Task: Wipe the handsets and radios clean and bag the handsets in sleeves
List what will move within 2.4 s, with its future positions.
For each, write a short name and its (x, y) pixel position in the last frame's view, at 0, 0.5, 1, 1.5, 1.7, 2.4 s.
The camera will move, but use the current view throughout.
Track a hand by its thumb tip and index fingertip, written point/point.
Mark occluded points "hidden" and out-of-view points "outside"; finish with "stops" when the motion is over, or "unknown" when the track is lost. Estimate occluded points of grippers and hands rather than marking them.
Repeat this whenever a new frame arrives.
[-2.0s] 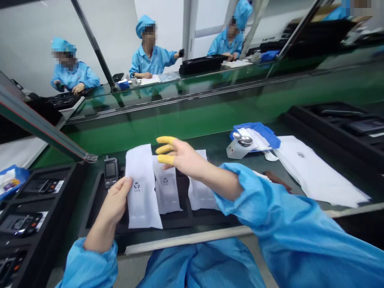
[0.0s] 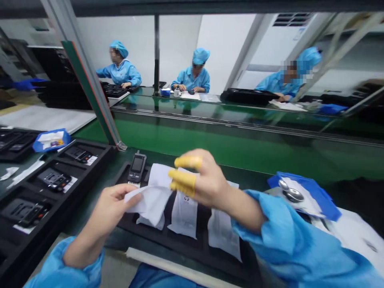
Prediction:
white protective sleeve: (150, 198) (115, 189) (93, 204) (127, 190) (127, 196) (145, 190)
black handset with screen: (137, 169) (137, 165) (139, 163) (146, 136) (142, 148) (146, 168)
left hand: (145, 194)/(143, 197) (113, 178)/(116, 180) (91, 181)/(86, 188) (135, 181)/(130, 183) (140, 184)/(135, 184) (143, 172)/(143, 181)
right hand: (171, 181)/(166, 177) (135, 151)/(139, 151) (139, 147)/(141, 150) (157, 101)/(159, 113) (154, 107)/(156, 120) (140, 143)/(143, 147)

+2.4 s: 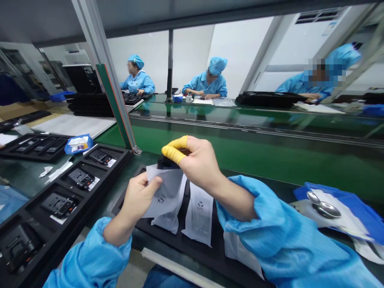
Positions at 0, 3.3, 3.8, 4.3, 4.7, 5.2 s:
right hand: (162, 149)/(164, 152) outside unknown

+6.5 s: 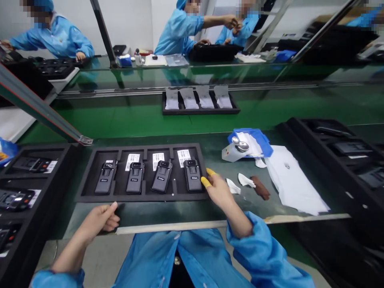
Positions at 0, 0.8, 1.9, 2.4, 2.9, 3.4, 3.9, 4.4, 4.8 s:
black radio with belt clip: (162, 176) (164, 173) hidden hidden hidden (163, 172) (162, 168) (162, 171) (169, 175)
black radio with belt clip: (193, 175) (194, 172) (194, 172) (192, 172) (191, 172) (184, 174) (184, 175) (189, 169) (196, 171)
left hand: (121, 203)/(116, 211) (168, 183)/(156, 163) unknown
right hand: (203, 177)/(203, 170) (193, 184)/(199, 174) (188, 181)/(194, 169) (196, 171)/(199, 161) (186, 183)/(188, 174) (184, 185)/(185, 174) (183, 184)/(185, 174) (189, 179)/(190, 169) (194, 182)/(197, 173)

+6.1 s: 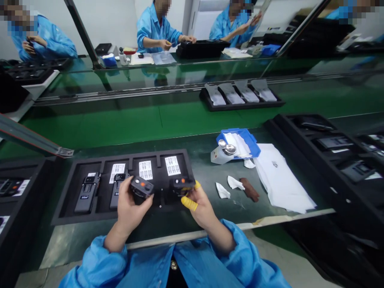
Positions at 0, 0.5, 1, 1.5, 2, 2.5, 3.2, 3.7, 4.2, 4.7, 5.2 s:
black radio with belt clip: (88, 193) (88, 193) (88, 193) (88, 193) (88, 193) (88, 193) (87, 186) (55, 205) (66, 207) (93, 200) (111, 201)
black radio with belt clip: (118, 191) (118, 191) (118, 191) (118, 191) (118, 191) (118, 191) (118, 191) (96, 194) (97, 192) (121, 185) (145, 188)
black radio with belt clip: (142, 189) (132, 186) (139, 187) (147, 187) (141, 165) (147, 161) stops
black radio with belt clip: (182, 186) (187, 186) (186, 188) (185, 188) (181, 160) (173, 159) stops
left hand: (148, 193)/(132, 177) (123, 193)/(135, 173) (137, 205)/(130, 167) (159, 212)/(132, 168) (151, 168)/(142, 159) (134, 161)/(130, 152) (94, 188)/(80, 179) (46, 197)/(70, 193) (51, 201)/(82, 194) (80, 193)/(102, 188) (129, 201)/(117, 193)
right hand: (181, 196)/(184, 183) (189, 188)/(176, 186) (190, 188)/(176, 186) (186, 189)/(175, 189) (180, 166)/(180, 158) (171, 166)/(173, 151) (111, 206)/(121, 184) (101, 212)/(105, 186) (107, 203)/(109, 192) (125, 197)/(128, 179) (145, 200)/(145, 185)

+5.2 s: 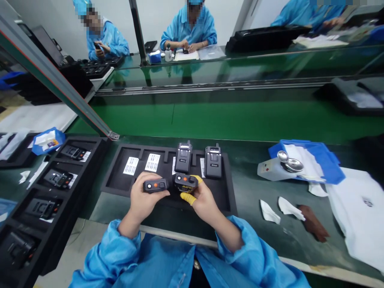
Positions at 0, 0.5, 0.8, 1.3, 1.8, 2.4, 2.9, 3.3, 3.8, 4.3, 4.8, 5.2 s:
black radio with belt clip: (155, 186) (161, 185) (161, 185) (154, 178) (152, 184) (160, 185) (147, 171) (130, 155) (132, 150) stops
black radio with belt clip: (185, 182) (190, 187) (189, 187) (191, 189) (205, 188) (194, 187) (167, 174) (156, 158) stops
small white wipe: (269, 212) (269, 212) (269, 212) (269, 212) (269, 212) (269, 212) (269, 212) (269, 212) (269, 212) (269, 212) (267, 209) (293, 165)
left hand: (168, 190)/(159, 180) (171, 188)/(164, 180) (170, 188)/(163, 181) (163, 182)/(154, 176) (149, 191)/(151, 163) (166, 204)/(152, 162) (135, 162)/(147, 163) (131, 144)/(132, 148) (131, 144)/(130, 148) (171, 189)/(180, 178) (197, 214)/(196, 200) (223, 171)/(209, 151)
right hand: (181, 193)/(182, 179) (184, 195)/(186, 183) (183, 195)/(185, 183) (183, 196)/(186, 184) (206, 187)/(187, 175) (197, 186)/(185, 177) (174, 167)/(172, 164) (154, 160)/(157, 151) (151, 162)/(159, 147) (230, 201)/(221, 191) (279, 217)/(268, 214) (304, 172)/(290, 168)

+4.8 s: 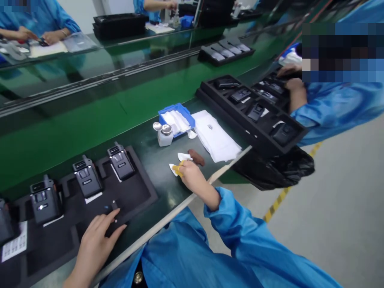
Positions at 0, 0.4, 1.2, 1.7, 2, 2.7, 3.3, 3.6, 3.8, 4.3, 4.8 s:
black radio with belt clip: (121, 162) (121, 162) (120, 175) (121, 193) (120, 197) (121, 200) (122, 203) (123, 198) (123, 198) (117, 165) (121, 167)
small white wipe: (175, 170) (170, 130) (146, 152) (122, 173) (110, 187) (112, 190) (110, 191) (124, 178) (119, 181) (162, 127) (167, 130)
left hand: (123, 225)/(120, 211) (125, 168)/(106, 157) (127, 193)/(112, 166) (120, 201)/(115, 178) (120, 203)/(116, 179) (121, 203)/(118, 179) (122, 204)/(119, 180) (121, 204)/(119, 180) (121, 205)/(119, 180) (121, 163)/(103, 152) (101, 168)/(78, 162)
right hand: (179, 172)/(174, 174) (173, 133)/(168, 134) (91, 191)/(87, 174) (128, 171)/(116, 173) (118, 185)/(112, 190) (121, 184)/(117, 191) (120, 185)/(114, 192) (128, 173)/(127, 180) (124, 176)/(118, 181) (166, 131)/(160, 133) (176, 131)/(169, 136)

